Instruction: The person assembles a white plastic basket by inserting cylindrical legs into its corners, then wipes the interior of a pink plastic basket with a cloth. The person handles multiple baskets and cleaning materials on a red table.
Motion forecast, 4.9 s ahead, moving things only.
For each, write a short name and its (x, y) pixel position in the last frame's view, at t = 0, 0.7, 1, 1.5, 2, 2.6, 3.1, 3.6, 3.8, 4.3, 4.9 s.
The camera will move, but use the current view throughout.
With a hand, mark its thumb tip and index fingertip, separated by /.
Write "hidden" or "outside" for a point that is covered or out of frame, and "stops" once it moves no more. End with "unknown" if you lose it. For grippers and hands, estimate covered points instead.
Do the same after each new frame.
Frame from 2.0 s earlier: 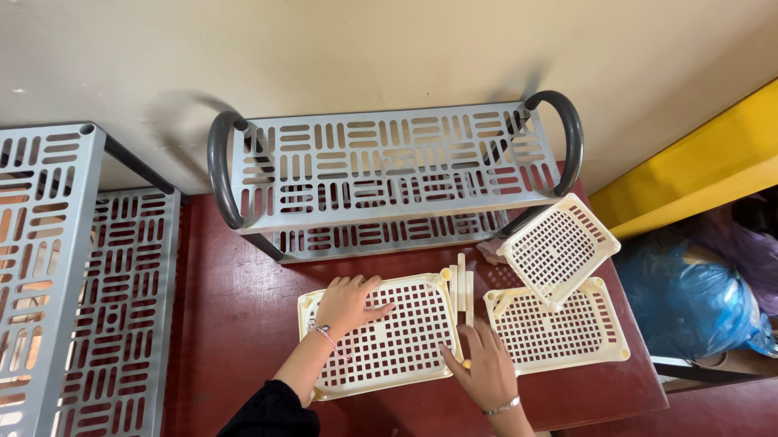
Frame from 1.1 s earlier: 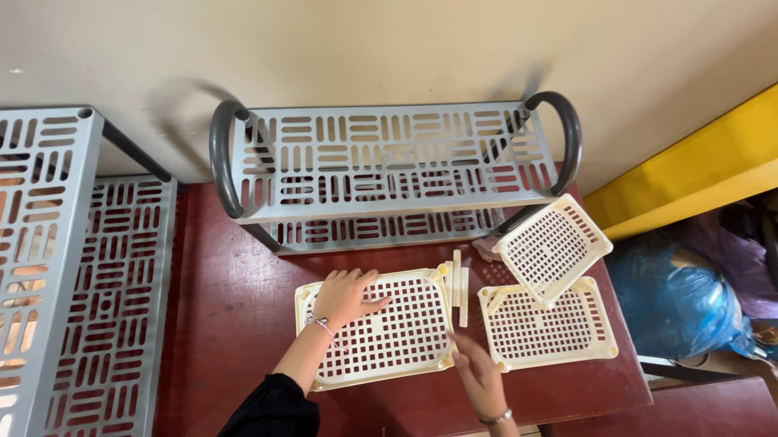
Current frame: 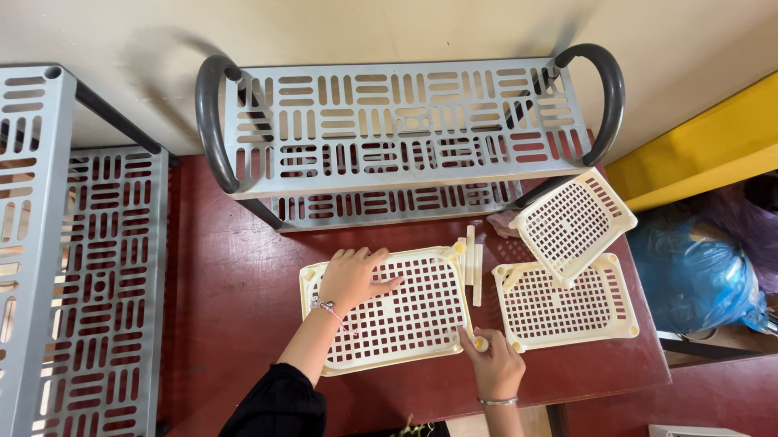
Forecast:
left hand: (401, 283)/(383, 254) (399, 281)/(381, 253) (397, 282)/(381, 250) (405, 304)/(384, 270) (402, 314)/(383, 279) (403, 315)/(387, 280) (404, 316)/(386, 281) (401, 316)/(384, 279) (400, 316)/(383, 280) (398, 320)/(382, 284) (407, 322)/(389, 287)
right hand: (463, 332)/(481, 336) (458, 333)/(481, 338) (462, 342)/(470, 330) (455, 328)/(467, 323) (457, 330)/(461, 311) (461, 312)/(476, 318) (452, 327)/(474, 321) (450, 314)/(470, 325) (449, 326)/(475, 335) (510, 303)/(510, 299) (506, 279)/(511, 279)

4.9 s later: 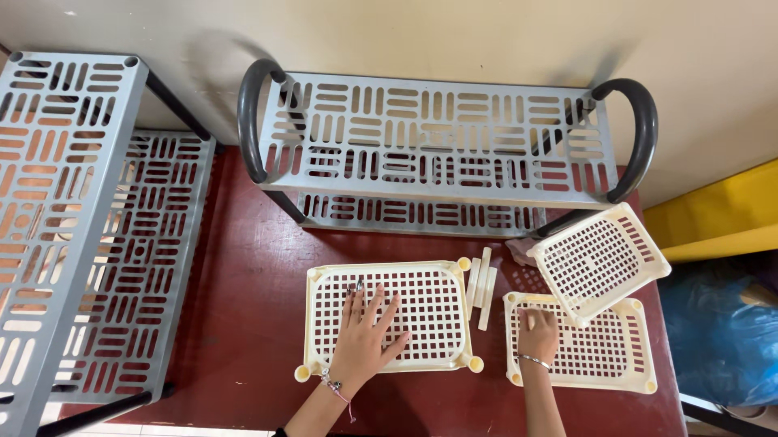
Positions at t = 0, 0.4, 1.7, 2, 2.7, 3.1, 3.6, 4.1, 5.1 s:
white perforated tray with legs: (388, 317) (376, 315) (380, 322) (382, 320) (384, 324) (385, 328) (397, 322) (387, 319) (388, 290)
short white cylindrical leg: (530, 319) (417, 316) (301, 280) (308, 278) (302, 279) (307, 282) (318, 275) (307, 367) hidden
left hand: (408, 335)/(396, 298) (394, 337)/(387, 297) (306, 286)/(306, 271) (310, 285)/(310, 273) (315, 289)/(308, 258) (320, 289)/(313, 272) (317, 296)/(326, 296) (303, 332)/(325, 325) (401, 333)/(404, 308)
right hand: (521, 309)/(526, 310) (421, 329)/(432, 309) (348, 304)/(362, 268) (348, 304)/(362, 266) (350, 304)/(365, 266) (351, 309)/(364, 270) (501, 265)/(490, 282) (478, 319)/(474, 313) (508, 331)/(534, 310)

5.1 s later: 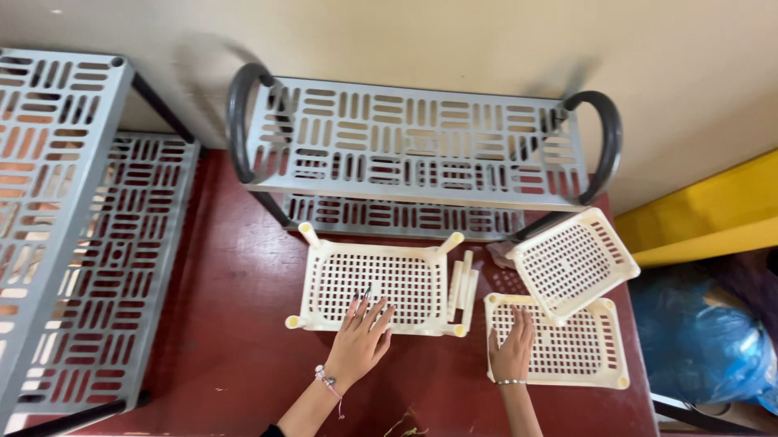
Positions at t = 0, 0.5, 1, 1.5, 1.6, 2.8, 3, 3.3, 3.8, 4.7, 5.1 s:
white perforated tray with legs: (377, 288) (390, 296) (390, 296) (390, 296) (390, 296) hidden hidden hidden hidden hidden hidden
white perforated rectangular tray: (556, 341) (568, 350) (590, 389) (634, 347) (578, 337) (385, 289) stops
left hand: (389, 330)/(392, 305) (470, 375)/(468, 358) (493, 366)/(482, 368) (492, 339)/(480, 330) (428, 325)/(418, 315) (304, 298)/(298, 292) (305, 298)/(300, 292) (304, 296)/(302, 293) (306, 297)/(299, 289) stops
right hand: (492, 328)/(517, 307) (603, 361)/(643, 350) (632, 394)/(634, 388) (673, 369)/(692, 347) (616, 346)/(627, 316) (472, 299)/(483, 271) (472, 299)/(482, 271) (471, 298)/(482, 272) (473, 299)/(483, 271) (468, 304)/(476, 256) (474, 264)/(478, 245)

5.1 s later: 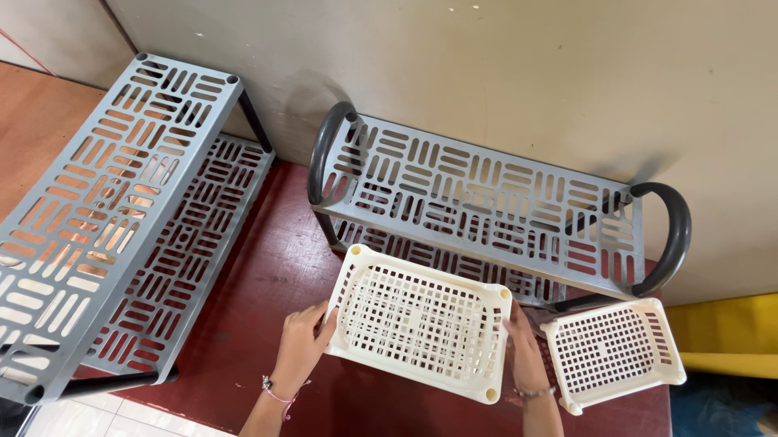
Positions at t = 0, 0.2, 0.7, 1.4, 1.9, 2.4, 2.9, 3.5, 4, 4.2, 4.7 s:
left hand: (336, 314)/(335, 302) (334, 314)/(334, 304) (336, 313)/(335, 302) (362, 281)/(346, 246) (371, 275)/(359, 243) (365, 275)/(359, 242) (365, 275)/(358, 241) (365, 274)/(360, 240) (361, 292)/(343, 249) (381, 314)/(364, 267) (351, 297)/(336, 251)
right hand: (504, 320)/(511, 302) (497, 298)/(496, 299) (476, 374)/(486, 379) (470, 319)/(520, 295) (450, 310)/(506, 285) (454, 305)/(505, 278) (470, 338)/(510, 306) (466, 335)/(507, 303) stops

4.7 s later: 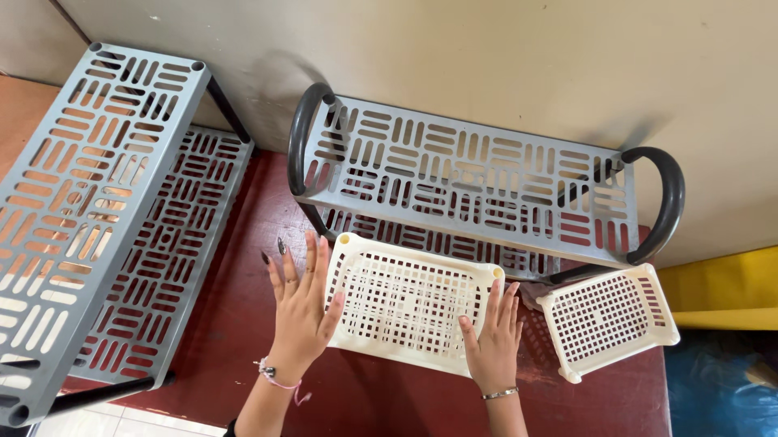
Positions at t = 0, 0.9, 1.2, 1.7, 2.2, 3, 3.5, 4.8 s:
white perforated tray with legs: hidden (395, 329) (394, 328) (398, 329) (363, 369) (373, 356) (380, 349) (374, 332)
white perforated rectangular tray: (410, 305) (395, 326) (395, 326) (404, 327) (440, 350) (457, 357) (456, 367) (391, 332)
left hand: (338, 293)/(319, 247) (336, 257)/(337, 272) (331, 259)/(325, 273) (314, 269)/(333, 276) (364, 333)/(362, 282) (380, 365)/(369, 352) (387, 364)/(383, 351) (329, 286)/(332, 272)
right hand: (460, 315)/(498, 280) (439, 335)/(484, 274) (440, 332)/(484, 274) (451, 324)/(493, 271) (433, 351)/(450, 298) (537, 330)/(507, 247) (484, 349)/(455, 241) (435, 308)/(466, 272)

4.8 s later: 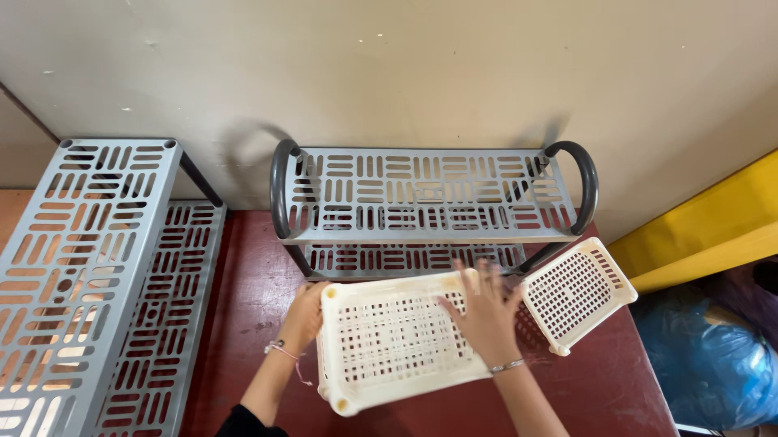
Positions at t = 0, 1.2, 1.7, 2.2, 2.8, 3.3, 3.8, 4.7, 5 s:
white perforated rectangular tray: (407, 339) (395, 336) (398, 334) (394, 336) (392, 334) (392, 330) (391, 332) (406, 329) (399, 330)
left hand: (341, 310)/(341, 297) (325, 255)/(326, 274) (343, 269)/(338, 279) (344, 270)/(339, 280) (337, 270)/(335, 283) (362, 350)/(349, 309) (366, 352)/(343, 310) (349, 333)/(325, 300) (298, 357)/(297, 328)
right hand: (442, 301)/(460, 265) (461, 303)/(468, 276) (473, 259)/(482, 240) (462, 317)/(491, 281) (452, 312)/(488, 279) (454, 314)/(480, 281) (455, 313)/(481, 279) (468, 255)/(471, 283) (465, 252)/(471, 276)

